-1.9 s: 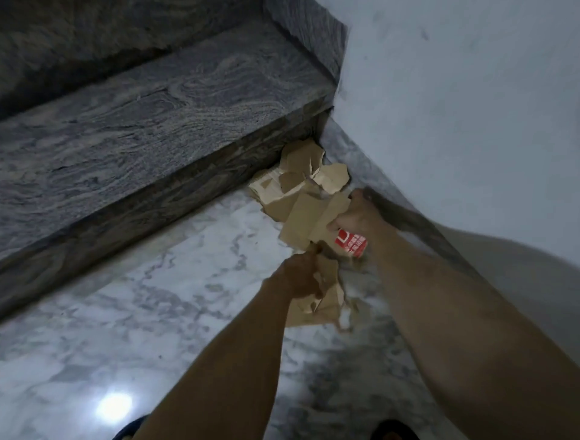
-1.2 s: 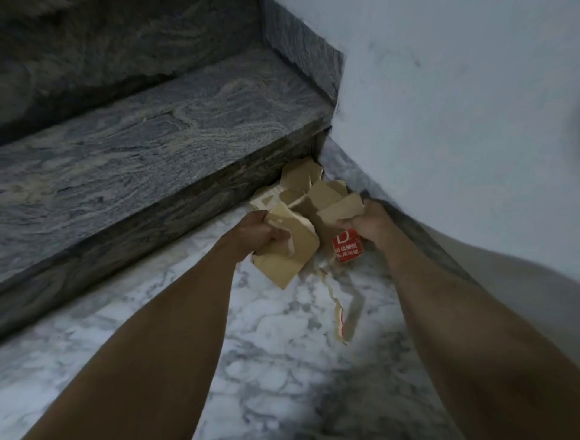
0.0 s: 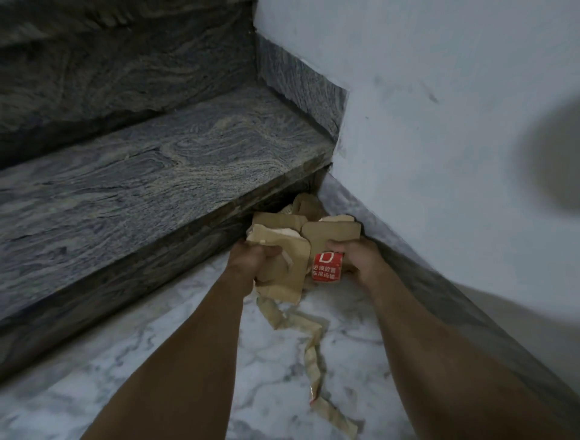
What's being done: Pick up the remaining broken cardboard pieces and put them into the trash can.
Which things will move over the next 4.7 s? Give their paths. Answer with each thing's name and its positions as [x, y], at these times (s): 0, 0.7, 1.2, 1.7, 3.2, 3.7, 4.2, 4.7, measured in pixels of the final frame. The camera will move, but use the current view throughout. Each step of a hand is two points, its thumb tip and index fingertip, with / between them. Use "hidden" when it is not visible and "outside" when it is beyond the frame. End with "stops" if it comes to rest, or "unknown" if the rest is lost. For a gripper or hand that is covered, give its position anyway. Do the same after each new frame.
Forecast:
bunch of torn brown cardboard pieces: [280, 263] [240, 301] [223, 304] [217, 298] [220, 311] [222, 311] [258, 360] [261, 368]
bunch of torn brown cardboard pieces: [330, 239] [286, 267] [299, 246] [315, 228] [296, 248] [281, 259] [308, 264] [339, 270]
left hand: [283, 245]/[263, 241] [246, 279]/[239, 273] [228, 279]/[220, 275] [221, 274]/[210, 266] [215, 290]/[213, 283] [220, 290]/[216, 279] [276, 334]/[265, 293] [272, 346]/[259, 306]
right hand: [324, 243]/[331, 240] [284, 273]/[278, 228] [303, 252]/[304, 231] [307, 227]/[320, 208] [292, 245]/[293, 241] [270, 257]/[281, 223] unknown

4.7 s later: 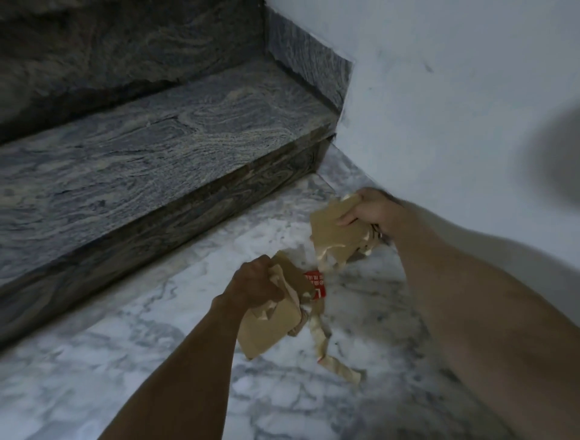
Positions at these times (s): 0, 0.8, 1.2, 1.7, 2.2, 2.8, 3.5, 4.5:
bunch of torn brown cardboard pieces: [272, 313] [238, 314] [262, 277] [261, 253] [388, 149] hidden hidden hidden
bunch of torn brown cardboard pieces: [341, 231] [315, 314] [316, 262] [310, 245] [489, 184] hidden hidden hidden
left hand: [282, 294]/[269, 263] [238, 292]/[233, 281] [259, 261]/[253, 251] [266, 238]/[268, 230] [395, 120]/[418, 119] unknown
right hand: [335, 227]/[344, 206] [309, 307]/[302, 270] [315, 256]/[308, 251] [309, 239]/[307, 234] [516, 148]/[472, 171] unknown

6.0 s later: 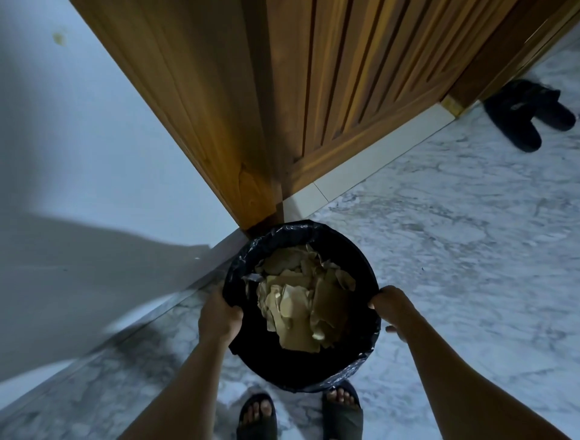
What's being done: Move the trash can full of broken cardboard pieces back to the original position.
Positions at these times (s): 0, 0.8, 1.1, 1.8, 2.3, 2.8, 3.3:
trash can with black liner: [302, 306] [430, 304] outside outside outside outside outside
left hand: [235, 312]/[237, 298] outside unknown
right hand: [373, 306]/[376, 298] outside unknown

